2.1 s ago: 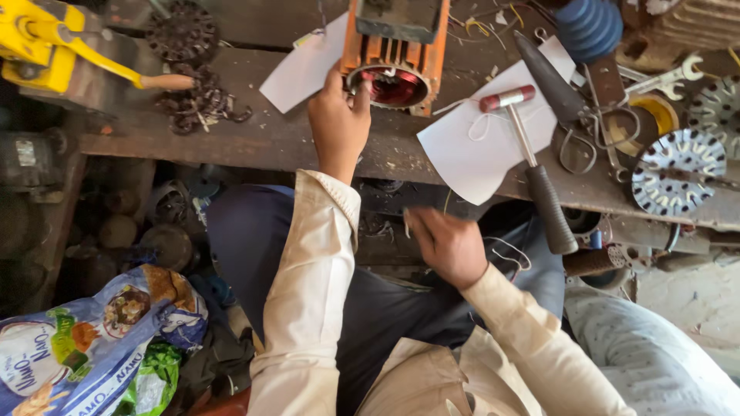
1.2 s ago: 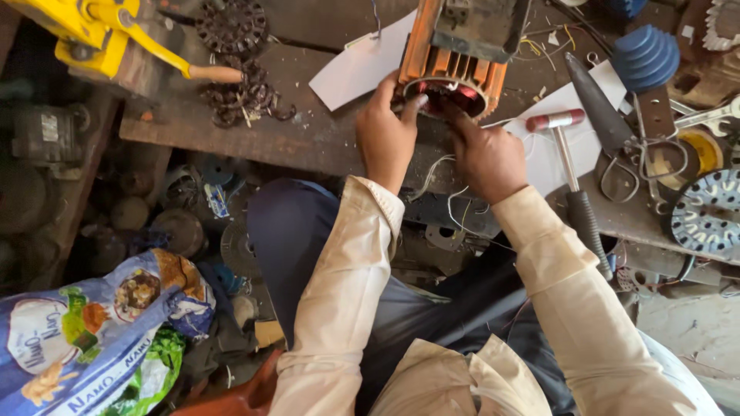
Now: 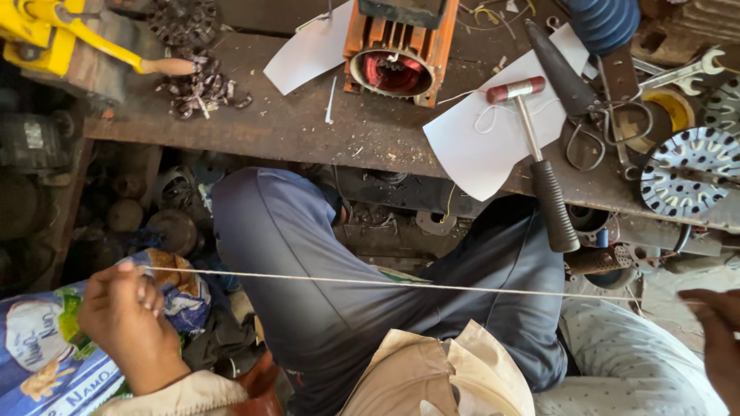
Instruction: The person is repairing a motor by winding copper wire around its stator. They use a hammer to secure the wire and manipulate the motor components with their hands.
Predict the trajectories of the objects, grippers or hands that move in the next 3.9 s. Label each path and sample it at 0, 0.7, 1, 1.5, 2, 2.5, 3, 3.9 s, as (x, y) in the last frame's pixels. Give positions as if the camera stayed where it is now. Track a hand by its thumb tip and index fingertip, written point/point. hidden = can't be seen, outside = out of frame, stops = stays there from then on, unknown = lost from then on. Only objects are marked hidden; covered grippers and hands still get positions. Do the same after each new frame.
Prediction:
orange motor stator housing: (397, 49) (397, 49) (397, 49) (397, 49) (397, 49) (397, 49) (397, 49) (404, 16)
white binding string: (387, 283) (511, 280) (491, 236) (456, 249) (438, 249) (465, 261) (442, 262) (392, 235)
left hand: (130, 268)/(128, 275) (461, 267)/(474, 258) (488, 212)/(496, 197) (453, 190)/(457, 183) (397, 144)/(404, 137) (482, 226)/(475, 215) (344, 77)/(346, 103) (387, 107)/(381, 113)
right hand: (680, 307)/(675, 296) (552, 274)/(549, 259) (542, 218)/(532, 217) (570, 218)/(577, 191) (494, 237)/(494, 222) (491, 231)/(487, 221) (533, 240)/(553, 205) (418, 110)/(423, 79)

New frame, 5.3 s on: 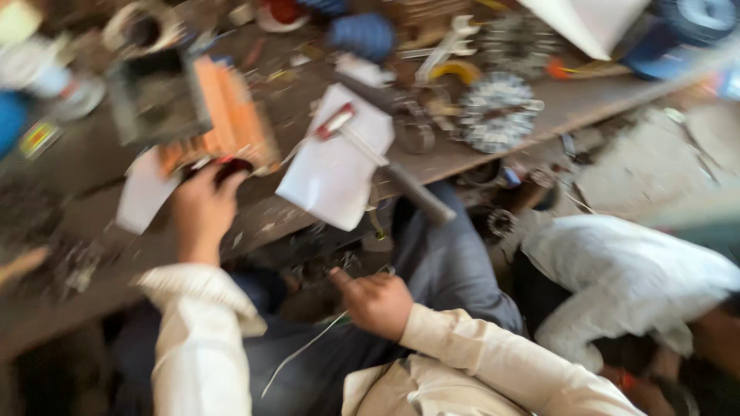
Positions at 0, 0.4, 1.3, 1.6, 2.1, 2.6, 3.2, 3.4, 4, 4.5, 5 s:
orange motor stator housing: (202, 116) (213, 138) (204, 153) (204, 153) (204, 155) (211, 150) (218, 152) (213, 154) (207, 160) stops
white binding string: (303, 347) (302, 353) (337, 302) (325, 314) (317, 297) (330, 301) (331, 307) (327, 303) (294, 270) (304, 272) (315, 269)
left hand: (244, 171)/(230, 159) (255, 192)/(243, 180) (298, 235)/(286, 238) (304, 232)/(290, 236) (232, 213)/(227, 224) (245, 221)/(244, 219) (249, 222)/(238, 221) (243, 217)/(232, 216) (227, 209)/(214, 217) (224, 210)/(203, 211) (219, 207)/(215, 198)
right hand: (350, 297)/(335, 268) (343, 287)/(332, 267) (332, 239)/(323, 224) (314, 237)/(309, 223) (267, 197)/(264, 187) (269, 184)/(273, 185) (262, 181)/(266, 178) (263, 180)/(265, 176) (263, 196)/(267, 185) (250, 182)/(248, 183) (253, 192)/(253, 182)

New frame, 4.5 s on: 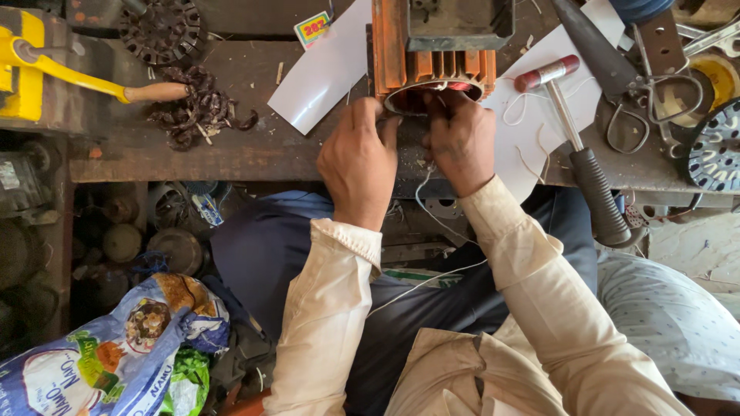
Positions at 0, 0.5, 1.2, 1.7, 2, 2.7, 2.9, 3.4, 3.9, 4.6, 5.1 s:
white binding string: (439, 222) (448, 223) (435, 262) (444, 225) (454, 240) (474, 249) (499, 245) (531, 240) (575, 216) (593, 216) (448, 235)
left hand: (395, 120)/(377, 111) (389, 114)/(389, 102) outside (462, 171)/(440, 173) (467, 336)/(475, 347) (423, 122)/(395, 134) (427, 130)/(416, 129) (417, 159)/(412, 167) (430, 288)/(437, 278) (478, 141)/(488, 126) (388, 148)/(389, 143)
right hand: (431, 100)/(423, 98) (424, 112)/(425, 100) (437, 178)/(442, 165) (451, 296)/(446, 288) (483, 327)/(484, 317) (530, 369)/(523, 352) (583, 386)/(574, 362) (640, 354)/(645, 342) outside outside (618, 240)/(625, 232)

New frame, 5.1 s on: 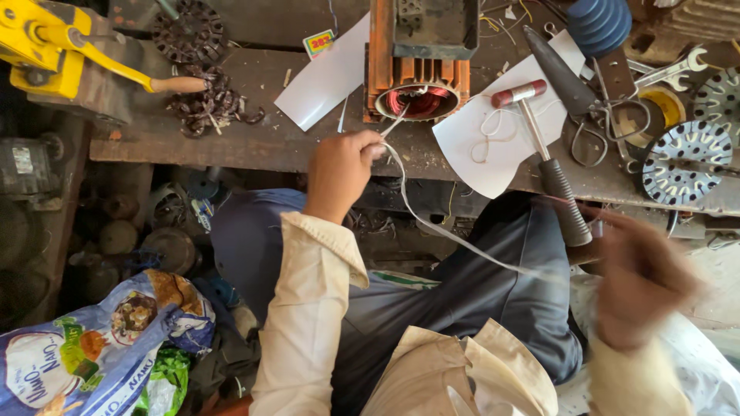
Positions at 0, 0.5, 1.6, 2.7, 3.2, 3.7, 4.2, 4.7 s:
white binding string: (434, 225) (413, 138) (408, 126) stops
left hand: (382, 146)/(383, 142) (414, 154)/(413, 145) (405, 144)/(400, 143) (403, 148)/(396, 151) stops
right hand: (583, 229)/(589, 222) (429, 156)/(429, 147) (471, 130)/(468, 110) (444, 107)/(450, 106) (443, 111)/(448, 99) (438, 124)/(439, 95) stops

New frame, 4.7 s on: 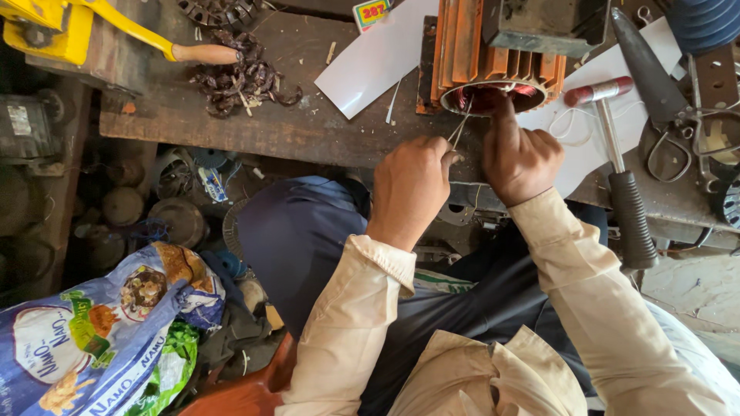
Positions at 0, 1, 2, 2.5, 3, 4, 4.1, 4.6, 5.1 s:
white binding string: (458, 131) (453, 134) (448, 179) (438, 194) hidden hidden (433, 185) stops
left hand: (453, 153)/(445, 157) (453, 132)/(448, 125) (484, 123)/(477, 114) (504, 123)/(491, 122) (497, 118)/(485, 116) (492, 120)/(487, 109) (492, 121)/(486, 110) (486, 122)/(479, 112) (487, 122)/(477, 113)
right hand: (496, 120)/(506, 90) (498, 110)/(498, 101) (457, 206)/(469, 187) (448, 151)/(463, 140) (426, 152)/(435, 148) (433, 157)/(442, 153) (440, 149)/(450, 145) (497, 152)/(504, 127) (489, 144)/(479, 106)

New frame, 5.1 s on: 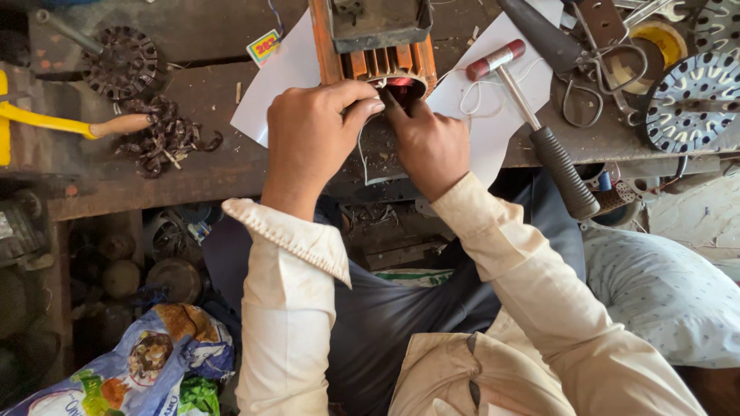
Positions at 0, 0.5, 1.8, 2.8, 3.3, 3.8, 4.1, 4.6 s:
white binding string: (365, 171) (366, 175) (463, 205) (388, 127) (384, 124) (378, 125) (411, 124) (382, 129)
left hand: (382, 101)/(371, 96) (377, 98)/(368, 93) (366, 104)/(363, 105) (365, 125)/(357, 125) (360, 114)/(360, 115) (370, 126)/(364, 128) (365, 124)/(362, 124) (376, 134)/(375, 131)
right hand: (407, 121)/(385, 87) (374, 141)/(374, 120) (578, 387)/(580, 386) (406, 159)/(398, 157) (405, 152)/(399, 141) (432, 120)/(425, 116) (461, 140)/(451, 134) (405, 142)/(397, 133)

